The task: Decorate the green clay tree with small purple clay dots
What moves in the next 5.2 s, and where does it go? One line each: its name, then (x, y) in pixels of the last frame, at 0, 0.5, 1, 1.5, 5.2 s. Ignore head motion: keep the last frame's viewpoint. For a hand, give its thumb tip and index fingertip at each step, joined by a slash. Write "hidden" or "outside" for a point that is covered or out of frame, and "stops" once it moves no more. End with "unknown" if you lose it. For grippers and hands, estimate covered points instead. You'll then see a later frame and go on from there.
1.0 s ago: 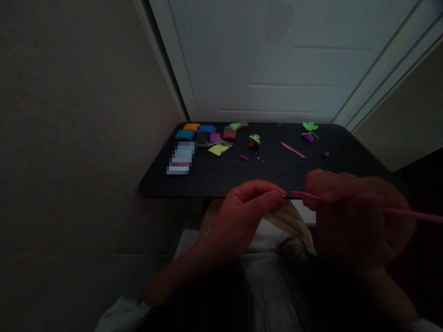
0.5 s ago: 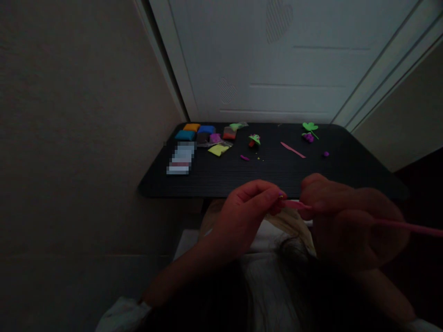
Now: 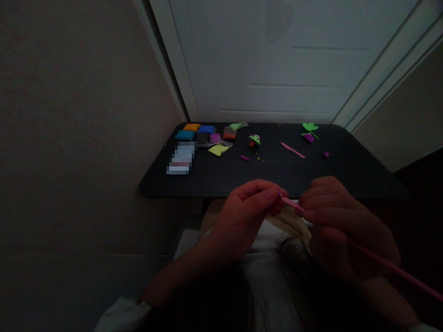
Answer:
pink pointed sculpting tool: (353, 243) (353, 242) (351, 239) hidden (357, 213)
small purple clay dot: (280, 196) (281, 194) (279, 193) (279, 194) (289, 200)
left hand: (278, 192)/(284, 196) (280, 192)/(285, 194) (274, 192)/(285, 194) (277, 191)/(283, 197) (284, 211)/(292, 197)
right hand: (312, 240)/(308, 222) (312, 235)/(308, 219) (318, 230)/(308, 225) unknown

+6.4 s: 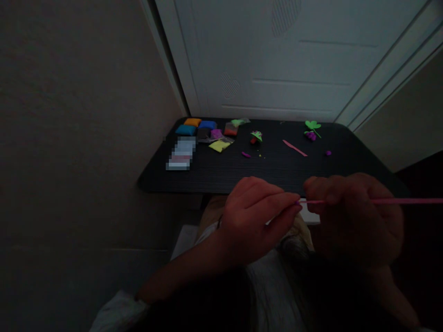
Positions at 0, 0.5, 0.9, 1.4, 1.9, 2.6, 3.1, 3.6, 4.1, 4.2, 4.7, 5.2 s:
pink pointed sculpting tool: (371, 201) (372, 201) (372, 201) (376, 199) (372, 201) (283, 165) stops
small purple clay dot: (298, 203) (299, 204) (299, 204) (298, 206) (300, 207) (282, 187) (283, 185) (289, 181) (291, 180) stops
left hand: (295, 212)/(300, 201) (297, 213)/(301, 200) (295, 213)/(300, 203) (295, 215)/(300, 204) (297, 218)/(303, 205) (280, 193)/(283, 189) (283, 195)/(287, 186) (281, 196)/(290, 182) (283, 200)/(295, 180) stops
right hand: (353, 192)/(340, 207) (353, 191)/(339, 207) (352, 190)/(338, 206) (359, 189)/(347, 206) (356, 191)/(342, 208) (278, 168)/(286, 174) (292, 197)/(293, 186) (289, 192)/(289, 185) (292, 187)/(292, 181) (292, 186)/(292, 180) (292, 186)/(292, 183) (293, 186)/(293, 184)

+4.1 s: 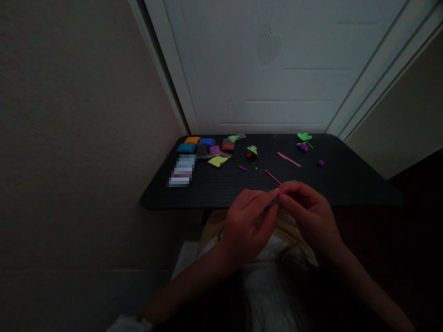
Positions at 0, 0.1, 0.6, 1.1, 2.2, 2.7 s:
green clay tree with brown trunk: (252, 151) (252, 151) (252, 151) (252, 151) (253, 150) (256, 143)
left hand: (274, 212)/(282, 194) (273, 212)/(282, 194) (276, 213)/(282, 193) (275, 214)/(281, 194) (253, 155)/(247, 155) (254, 147)/(251, 148)
right hand: (281, 200)/(280, 195) (281, 199)/(281, 194) (281, 199)/(281, 196) (282, 199)/(282, 198) (284, 185)/(280, 186) (284, 185)/(281, 186)

